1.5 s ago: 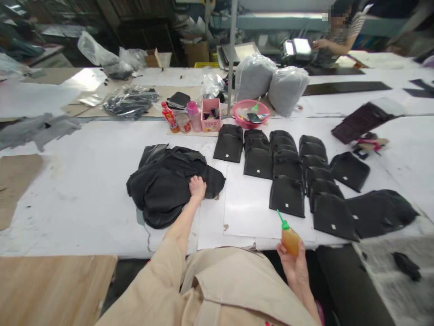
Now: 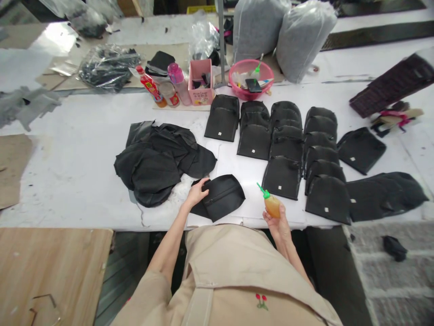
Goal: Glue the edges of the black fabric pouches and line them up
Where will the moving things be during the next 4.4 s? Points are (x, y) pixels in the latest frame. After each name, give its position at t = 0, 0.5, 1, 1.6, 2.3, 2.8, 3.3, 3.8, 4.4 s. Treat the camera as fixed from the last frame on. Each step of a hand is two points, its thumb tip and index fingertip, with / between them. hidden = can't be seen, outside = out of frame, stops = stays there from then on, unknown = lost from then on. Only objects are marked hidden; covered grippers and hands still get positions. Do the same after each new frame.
amber glue bottle with green nozzle: (272, 206) (273, 206) (286, 206) (276, 205) (274, 206) (279, 208) (276, 201) (267, 195) (261, 182)
black fabric pouch: (220, 197) (221, 194) (229, 187) (225, 191) (227, 188) (227, 188) (228, 193) stops
left hand: (207, 191)/(210, 180) (211, 190)/(210, 192) (206, 190)/(216, 187) (203, 191)/(202, 183) (219, 181)/(218, 177) (218, 174)/(219, 176) (232, 171)/(232, 173) (238, 192)/(236, 179) (238, 192)/(236, 177)
right hand: (281, 204)/(274, 203) (283, 206)/(275, 204) (295, 206)/(286, 203) (285, 204)/(277, 204) (283, 205)/(276, 204) (288, 206)/(279, 205) (285, 200)/(277, 199) (265, 193)/(274, 193) (255, 181)/(267, 177)

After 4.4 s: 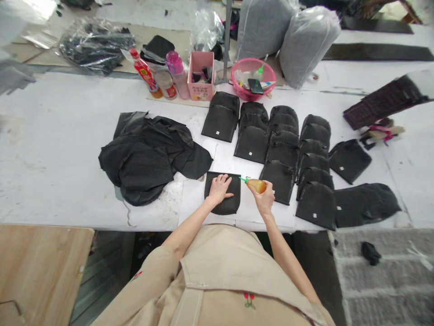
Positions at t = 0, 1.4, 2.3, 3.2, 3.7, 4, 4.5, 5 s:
amber glue bottle with green nozzle: (256, 186) (256, 195) (257, 210) (257, 217) (256, 222) (256, 223) (255, 221) (259, 224)
left hand: (232, 194)/(231, 179) (232, 194)/(231, 178) (232, 193)/(231, 179) (230, 209)/(234, 202) stops
right hand: (250, 185)/(262, 181) (251, 195)/(261, 191) (251, 210)/(262, 205) (252, 219)/(262, 213) (250, 223)/(261, 218) (251, 225)/(261, 220) (251, 223)/(261, 219) (254, 225)/(265, 221)

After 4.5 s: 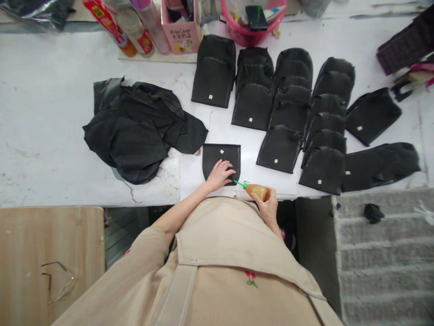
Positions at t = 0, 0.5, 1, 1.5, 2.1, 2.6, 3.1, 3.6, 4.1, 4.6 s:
amber glue bottle with green nozzle: (256, 191) (260, 194) (267, 192) (262, 191) (261, 191) (259, 191) (255, 192) (254, 193) (249, 194) (246, 193)
left hand: (231, 181)/(235, 173) (231, 181)/(235, 173) (239, 173)/(237, 166) (239, 173)/(238, 166) (239, 172)/(238, 166) (235, 175)/(237, 164) (231, 177)/(234, 164) (227, 181)/(232, 165) (228, 180)/(232, 165) (222, 182)/(231, 167)
right hand: (252, 193)/(263, 189) (255, 195)/(266, 191) (262, 192)/(274, 190) (257, 192)/(269, 188) (255, 192)/(268, 188) (254, 193)/(266, 188) (249, 195)/(261, 189) (249, 196)/(261, 189) (244, 198)/(254, 189) (241, 197)/(251, 189)

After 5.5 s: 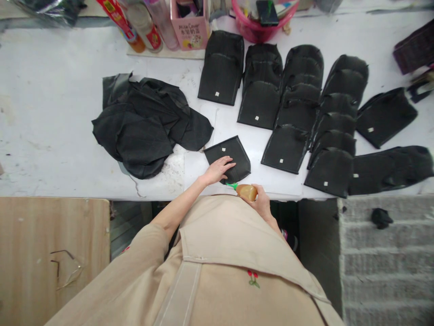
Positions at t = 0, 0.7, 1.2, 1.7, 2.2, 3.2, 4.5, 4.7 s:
amber glue bottle with green nozzle: (246, 192) (248, 192) (258, 191) (281, 190) (266, 193) (262, 193) (260, 189) (262, 189)
right hand: (241, 196)/(249, 186) (242, 196)/(252, 186) (264, 190)/(258, 188) (285, 191)/(284, 189) (260, 195)/(272, 192) (257, 195)/(269, 190) (256, 191)/(269, 186) (256, 191)/(269, 186)

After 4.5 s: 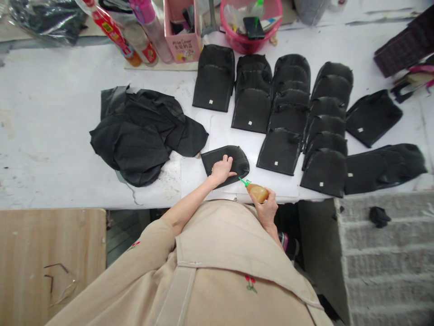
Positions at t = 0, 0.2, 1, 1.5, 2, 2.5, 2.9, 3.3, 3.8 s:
amber glue bottle with green nozzle: (256, 192) (258, 192) (247, 193) (240, 195) (236, 194) (233, 194) (237, 193) (237, 193) (267, 188)
left hand: (236, 174)/(230, 162) (236, 174)/(230, 162) (236, 174)/(230, 162) (236, 173)/(230, 161) (235, 172)/(230, 160) (236, 170)/(230, 160) (235, 170)/(230, 159) (233, 170)/(229, 160) (220, 166)/(220, 163)
right hand: (252, 194)/(265, 189) (252, 194)/(265, 189) (242, 196)/(253, 189) (235, 199)/(245, 189) (231, 198)/(240, 188) (227, 199)/(236, 188) (231, 197)/(240, 188) (234, 196)/(242, 190) (273, 186)/(267, 182)

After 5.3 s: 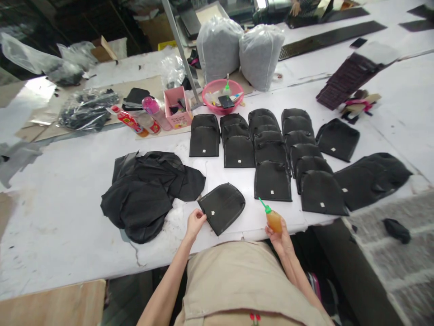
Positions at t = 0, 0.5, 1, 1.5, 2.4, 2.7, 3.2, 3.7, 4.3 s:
amber glue bottle with green nozzle: (274, 220) (277, 220) (280, 220) (279, 221) (279, 220) (291, 211) (291, 198) stops
black fabric pouch: (222, 207) (229, 205) (230, 179) (241, 151) (239, 159) stops
left hand: (208, 215)/(203, 217) (214, 215)/(212, 208) (223, 188)/(218, 177) (236, 162)/(232, 152) (235, 176)/(232, 173) (235, 176)/(231, 173) (234, 177)/(231, 173) (252, 185)/(248, 182) (257, 187)/(255, 183)
right hand: (280, 218)/(273, 217) (283, 218)/(277, 217) (286, 217)/(279, 216) (286, 218)/(278, 217) (286, 218)/(279, 217) (301, 210)/(289, 209) (301, 197)/(293, 198) stops

